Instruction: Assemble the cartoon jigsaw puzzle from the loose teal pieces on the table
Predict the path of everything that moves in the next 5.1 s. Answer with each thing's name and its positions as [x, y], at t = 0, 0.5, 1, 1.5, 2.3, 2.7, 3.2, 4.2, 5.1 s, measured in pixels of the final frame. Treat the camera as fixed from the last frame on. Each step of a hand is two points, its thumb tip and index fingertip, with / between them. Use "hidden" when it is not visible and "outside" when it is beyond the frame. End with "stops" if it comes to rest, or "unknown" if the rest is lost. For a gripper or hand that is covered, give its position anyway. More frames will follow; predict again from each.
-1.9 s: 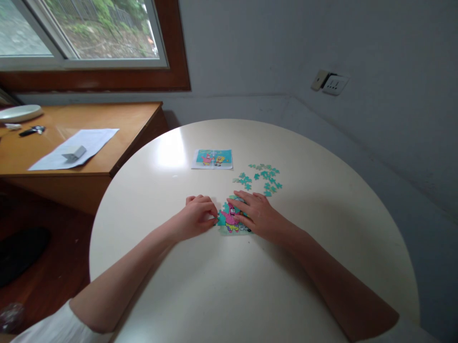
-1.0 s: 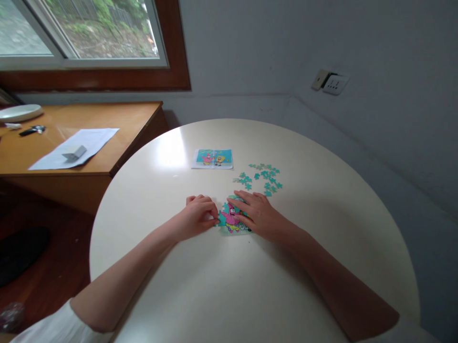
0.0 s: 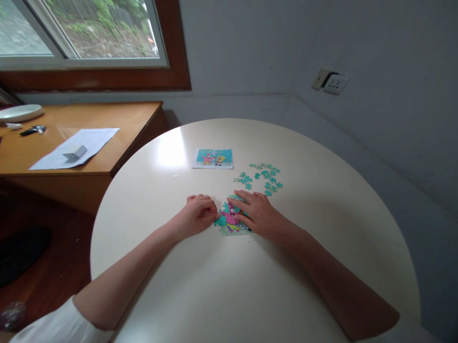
left hand: [219, 214]/[213, 219] [211, 198]/[204, 207] [198, 189]/[196, 192] [195, 187]/[194, 190] [194, 193]/[192, 195] [199, 194]/[196, 196] [201, 193]/[196, 196] stops
right hand: [236, 213]/[228, 201] [248, 196]/[239, 185] [272, 184]/[264, 166] [281, 181]/[272, 168] [261, 191]/[249, 185] [259, 190]/[251, 188] [255, 191]/[251, 186] [254, 190]/[253, 188] [254, 191]/[255, 190]

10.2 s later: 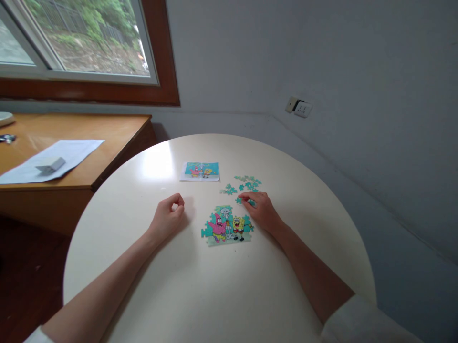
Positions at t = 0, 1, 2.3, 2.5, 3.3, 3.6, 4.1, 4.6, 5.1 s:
teal jigsaw piece: [239, 201] [239, 201] [236, 206] [236, 208] stops
right hand: [243, 200]/[238, 199] [242, 200]/[237, 199] [239, 205]/[236, 205] [238, 206]/[235, 208] [237, 210]/[233, 211] stops

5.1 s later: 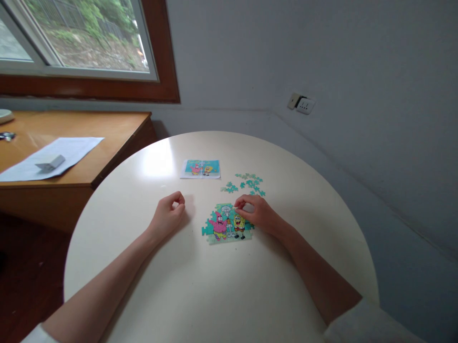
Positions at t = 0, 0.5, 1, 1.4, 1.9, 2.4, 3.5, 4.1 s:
left hand: [182, 207]/[180, 209] [182, 207]/[181, 209] [183, 206]/[181, 209] [182, 207]/[181, 209] [182, 207]/[181, 209] [181, 205]/[180, 208] [182, 205]/[187, 202] [181, 206]/[185, 204]
right hand: [237, 210]/[235, 209] [237, 210]/[235, 210] [235, 211]/[234, 212] [235, 211]/[234, 212] [234, 210]/[235, 212] [235, 211]/[235, 212] [258, 187]/[258, 190] [252, 199]/[250, 201]

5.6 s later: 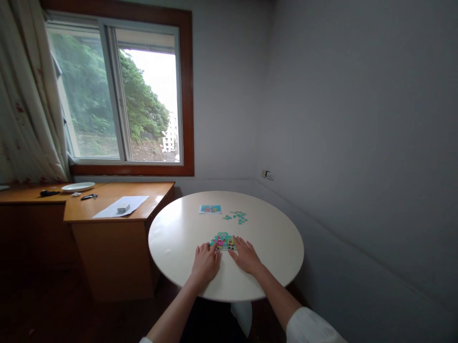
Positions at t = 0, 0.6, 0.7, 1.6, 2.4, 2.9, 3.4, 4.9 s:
bunch of loose teal jigsaw pieces: [237, 216] [237, 216] [237, 216] [237, 215] [240, 215] [238, 220] [238, 223] [253, 237]
right hand: [229, 248]/[233, 235] [230, 246]/[232, 235] [233, 241]/[237, 230] [225, 212]/[233, 208] [235, 219]/[234, 214] [229, 209]/[234, 207] [230, 214]/[229, 211] [255, 224]/[252, 220]

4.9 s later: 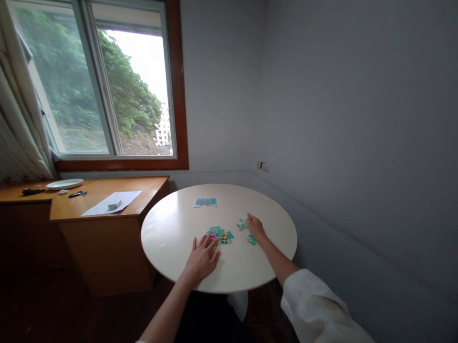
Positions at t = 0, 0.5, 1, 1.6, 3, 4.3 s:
teal jigsaw piece: hidden hidden [250, 237] [249, 238] [252, 235] [206, 238]
left hand: [217, 251]/[216, 239] [215, 249]/[216, 244] [215, 250]/[217, 243] [212, 250]/[216, 245] [187, 239]/[190, 237] [207, 240]/[207, 235]
right hand: [249, 216]/[246, 213] [253, 238]/[248, 235] [247, 239]/[246, 239] [247, 240]/[245, 239] [250, 231]/[253, 230] [207, 239]/[210, 238]

